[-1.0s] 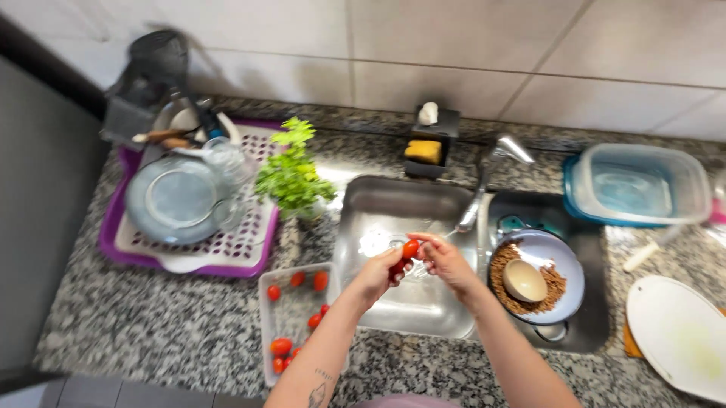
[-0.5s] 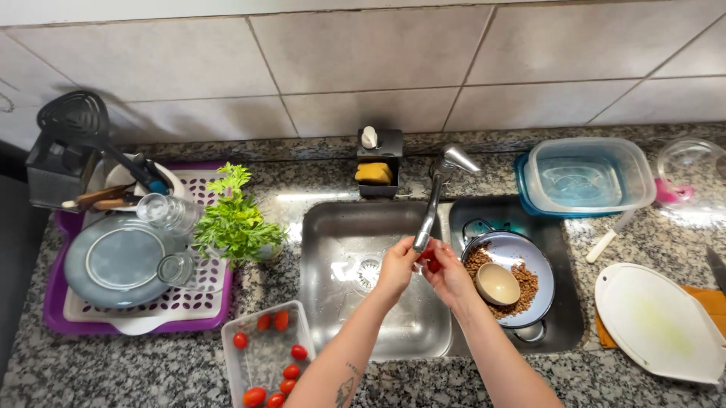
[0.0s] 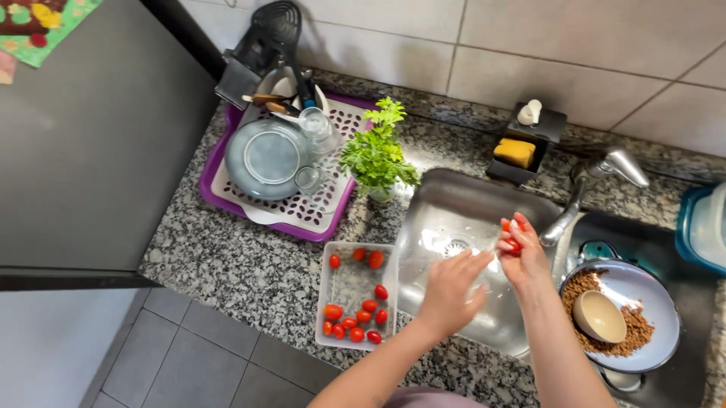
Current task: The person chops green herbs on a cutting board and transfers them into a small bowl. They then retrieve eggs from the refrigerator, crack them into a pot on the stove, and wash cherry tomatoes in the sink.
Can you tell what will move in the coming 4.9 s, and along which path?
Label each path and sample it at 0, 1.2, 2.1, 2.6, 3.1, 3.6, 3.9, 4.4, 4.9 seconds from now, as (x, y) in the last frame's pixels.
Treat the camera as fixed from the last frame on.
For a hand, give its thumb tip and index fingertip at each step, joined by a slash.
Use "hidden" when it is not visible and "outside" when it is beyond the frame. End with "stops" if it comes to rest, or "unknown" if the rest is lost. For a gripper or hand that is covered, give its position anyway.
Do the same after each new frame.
handful of cherry tomatoes: (513, 238) (526, 254) (527, 263) (506, 257) (512, 261) (517, 263) (512, 259) (523, 264) (524, 265)
orange-red cherry tomato: (375, 260) (373, 266) (524, 242) (501, 235) (510, 239) (515, 242) hidden hidden hidden
large oval cherry tomato: (332, 312) (332, 312) (332, 278) (323, 304) (323, 304) (323, 304) (323, 304) (323, 304) (337, 298)
dark red cherry tomato: hidden hidden hidden hidden (333, 286) (380, 262) stops
left hand: (482, 288)/(494, 254) (365, 263)/(374, 253) (342, 282)/(341, 263) (324, 313)/(333, 309) (329, 297)/(337, 276) (332, 325)/(333, 325) (340, 323)/(337, 311) (322, 314)/(328, 302) (344, 295)/(343, 285)
right hand: (513, 223)/(516, 216) (527, 227)/(523, 223) (531, 227)/(523, 225) (501, 234)/(502, 221) (519, 230)/(507, 224) (521, 232)/(516, 229) (523, 232)/(513, 226) (537, 235)/(524, 232) (532, 236)/(522, 230)

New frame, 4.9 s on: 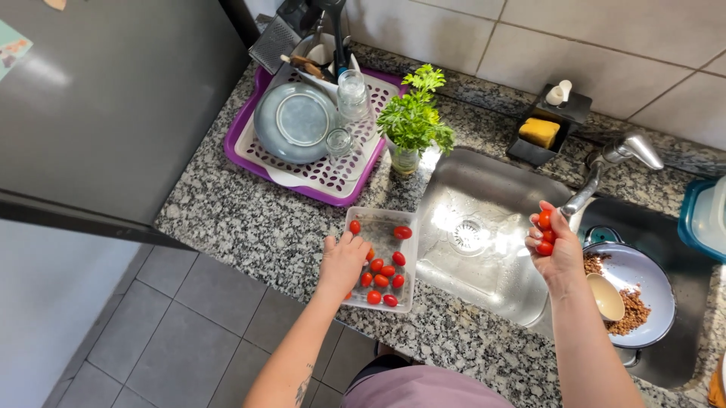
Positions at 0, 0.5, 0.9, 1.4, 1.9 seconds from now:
handful of cherry tomatoes: (546, 238) (548, 242) (566, 239) (546, 212) (556, 228)
large oval cherry tomato: (369, 254) (497, 205) hidden hidden hidden
left hand: (364, 261)/(364, 251) (483, 219)/(485, 210) (560, 190)/(568, 198) (555, 219)/(552, 211) (553, 201)/(560, 207)
right hand: (556, 210)/(546, 205) (561, 222)/(544, 210) (591, 225)/(570, 212) (569, 204)/(546, 191) (573, 227)/(567, 219)

